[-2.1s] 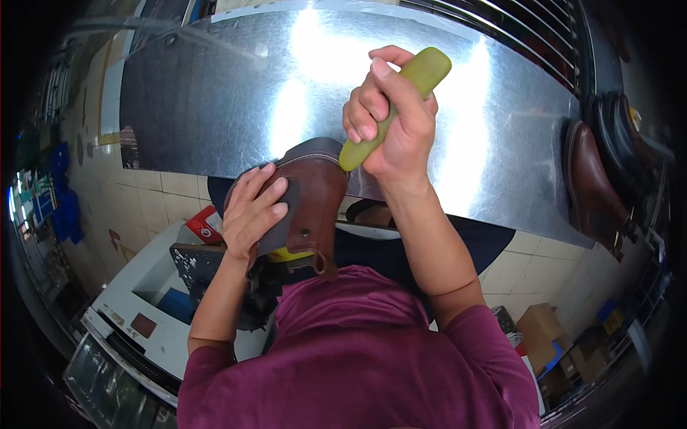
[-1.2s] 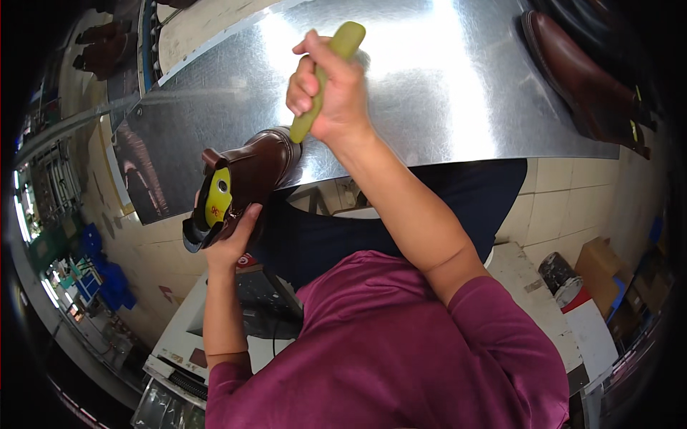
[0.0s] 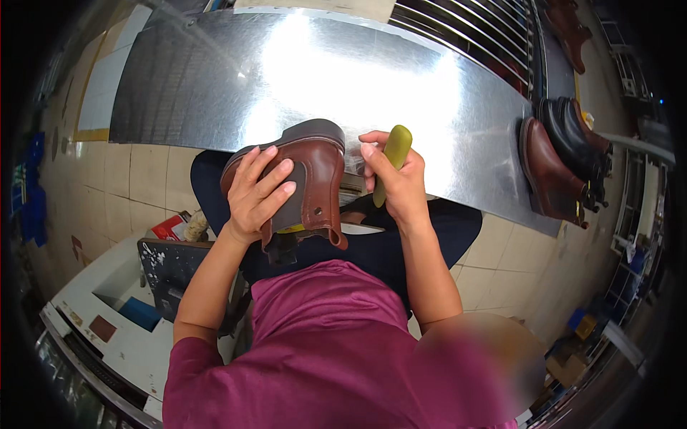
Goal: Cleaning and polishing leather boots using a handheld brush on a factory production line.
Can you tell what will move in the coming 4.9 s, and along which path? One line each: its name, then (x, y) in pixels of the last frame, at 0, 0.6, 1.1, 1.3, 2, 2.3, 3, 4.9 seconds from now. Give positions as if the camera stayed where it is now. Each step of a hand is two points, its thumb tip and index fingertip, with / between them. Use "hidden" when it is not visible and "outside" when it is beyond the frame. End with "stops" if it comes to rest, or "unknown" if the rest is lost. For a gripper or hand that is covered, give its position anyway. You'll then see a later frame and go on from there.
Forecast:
olive-green handheld brush: (392, 162) (361, 159) (379, 123) (372, 125) (416, 124) (397, 93) (415, 79) (456, 91)
brown leather ankle boot: (297, 188) (299, 188) (299, 176) (296, 177) (293, 167) (304, 162) (314, 95) hidden
left hand: (286, 198)/(291, 183) (292, 198)/(298, 184) (282, 187)/(295, 169) (282, 191)/(292, 172) (288, 179)/(305, 150) (285, 164)/(303, 147) (314, 123)/(332, 72) unknown
right hand: (365, 147)/(361, 141) (356, 152)/(351, 140) (346, 133)/(350, 135) (345, 134)/(349, 134) (425, 87)/(401, 84) (417, 55)/(390, 54) (399, 67)/(389, 55) (454, 99)/(458, 83)

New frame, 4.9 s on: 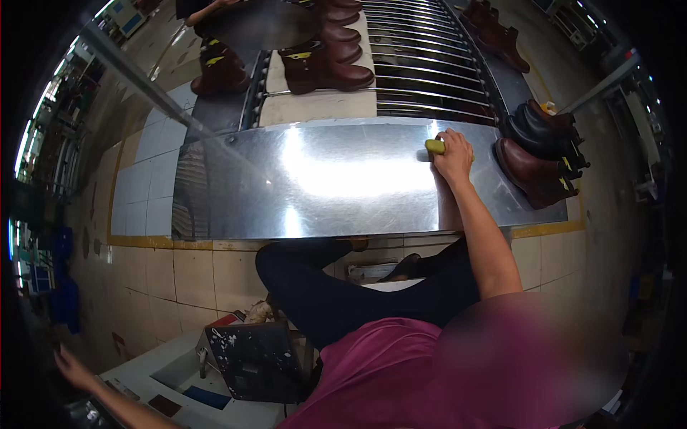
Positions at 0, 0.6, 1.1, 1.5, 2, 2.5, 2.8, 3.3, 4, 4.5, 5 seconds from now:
olive-green handheld brush: (440, 147) (433, 155) (433, 150) (433, 152) (433, 154) (433, 147) (423, 148) (423, 145) (430, 147) (430, 155) (449, 155)
brown leather ankle boot: (320, 73) (341, 59) (367, 119) (317, 195) (305, 203) (362, 183) (380, 181) (396, 178) (399, 209) (392, 202) (381, 222)
left hand: (67, 313)/(60, 314) (297, 63)/(286, 57) (313, 130)/(293, 113) (288, 245)/(249, 209) (282, 255)/(250, 220) (370, 217)/(316, 193) (348, 210)/(302, 161) (356, 189)/(331, 158) (362, 218)/(367, 197) (356, 209)/(362, 192) (368, 223)/(373, 213)
right hand: (441, 154)/(439, 140) (424, 147)/(432, 139) (430, 149)/(433, 136) (433, 154)/(433, 136) (429, 151)/(433, 137) (431, 151)/(435, 141) (429, 153)/(436, 144) (428, 151)/(433, 142) (429, 150)/(434, 141) (426, 152)/(430, 141) (440, 140)/(428, 155)

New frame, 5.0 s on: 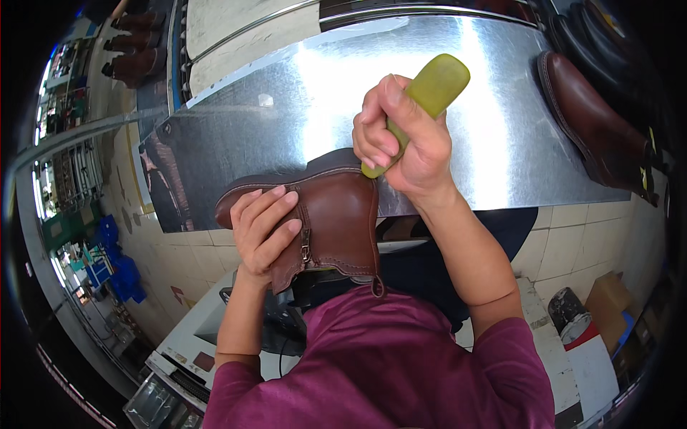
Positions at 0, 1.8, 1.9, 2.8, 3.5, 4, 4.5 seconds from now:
olive-green handheld brush: (416, 113) (358, 94) (352, 93) (320, 155) (349, 209) (369, 113) (347, 77)
brown leather ankle boot: (320, 220) (286, 158) (282, 159) (279, 185) (294, 144) (283, 151) (134, 349)
left hand: (297, 229)/(295, 221) (290, 185)/(276, 170) (289, 187)/(276, 173) (263, 138)/(238, 129) (222, 66)/(258, 52) (256, 191)/(239, 160) (134, 359)/(139, 358)
right hand: (392, 82)/(367, 119) (338, 28)/(337, 55) (330, 26)/(331, 53) (315, 95)/(315, 117) (328, 214)/(328, 170) (335, 136)/(338, 104) (325, 95)/(337, 81)

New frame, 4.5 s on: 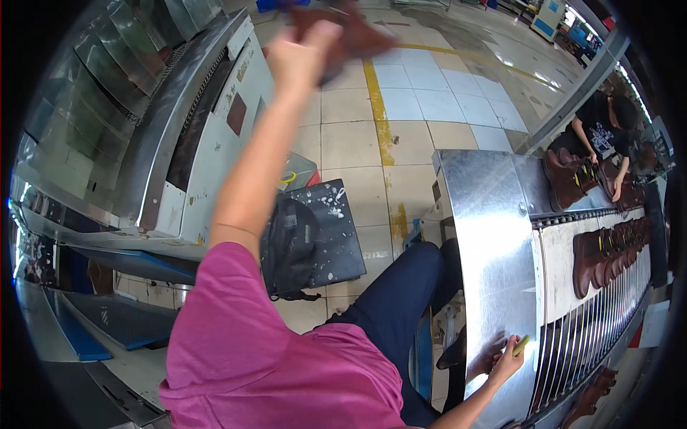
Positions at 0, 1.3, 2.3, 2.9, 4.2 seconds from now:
olive-green handheld brush: (520, 346) (427, 361) (386, 365) hidden (469, 384)
white stool: (410, 370) (410, 370) (381, 350) (375, 338) hidden
left hand: (334, 28)/(315, 29) (374, 156)/(386, 137) (320, 304)/(322, 305) (308, 302)/(310, 304) (331, 165)/(309, 169)
right hand: (515, 336)/(515, 337) (433, 358)/(437, 345) (382, 371)/(385, 364) (369, 363)/(373, 357) (458, 370)/(459, 370)

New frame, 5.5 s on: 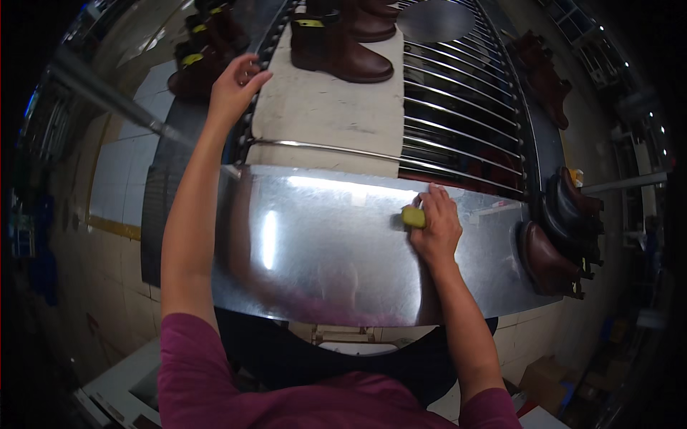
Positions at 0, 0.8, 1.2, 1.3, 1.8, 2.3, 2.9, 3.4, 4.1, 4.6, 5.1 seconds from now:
olive-green handheld brush: (419, 218) (417, 209) (428, 217) (423, 215) (414, 205) (444, 221) (424, 228) (412, 250) (428, 323) (444, 315) (445, 276)
brown leather ankle boot: (335, 54) (290, 169) (280, 266) (271, 265) (323, 288) (348, 305) (349, 303) (352, 312) (334, 282) (354, 281) (353, 287)
left hand: (265, 75)/(251, 58) (275, 163)/(254, 143) (197, 316)/(210, 282) (162, 304)/(198, 272) (216, 270)/(282, 298) (257, 305)/(298, 328) (267, 310)/(297, 328) (262, 312)/(319, 317) (236, 252)/(317, 239) (292, 273)/(328, 222) (328, 299)/(314, 268)
right hand: (417, 211)/(424, 195) (419, 210)/(422, 195) (423, 197)/(433, 194) (415, 200)/(426, 195) (411, 206)/(416, 191) (432, 203)/(415, 205) (413, 212)/(385, 231) (423, 222)/(401, 239) (426, 312)/(400, 327) (457, 304)/(432, 281) (472, 252)/(453, 245)

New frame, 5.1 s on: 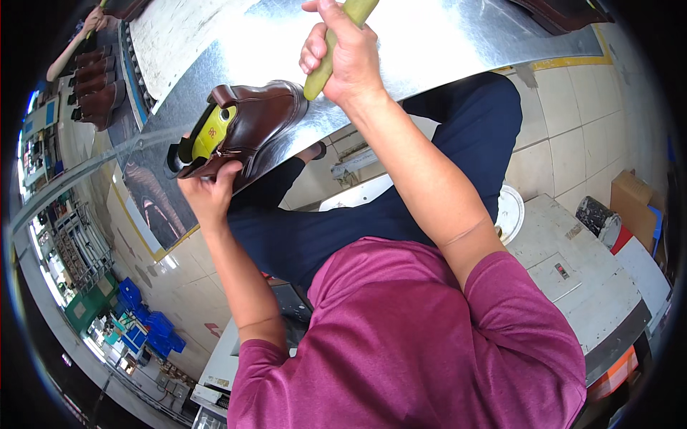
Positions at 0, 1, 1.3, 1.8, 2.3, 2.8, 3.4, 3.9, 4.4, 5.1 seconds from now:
olive-green handheld brush: (335, 45) (331, 35) (279, 36) (325, 63) (320, 28) (366, 9) outside outside (306, 28) (320, 18)
brown leather ankle boot: (245, 129) (270, 165) (247, 138) (211, 125) (213, 141) (194, 168) (235, 426) hidden hidden hidden
left hand: (235, 157)/(210, 140) (240, 167)/(239, 150) (248, 153)/(224, 135) (127, 142)/(156, 114) (110, 140)/(149, 104) (185, 171)/(172, 162) outside outside (91, 83)/(76, 102) (90, 79)/(91, 85)
right hand: outside/(309, 10) outside/(300, 11) outside/(249, 8) (281, 24)/(289, 24) (280, 19)/(285, 17) outside outside (312, 3)/outside (318, 27)/(304, 11) (331, 14)/(313, 0)

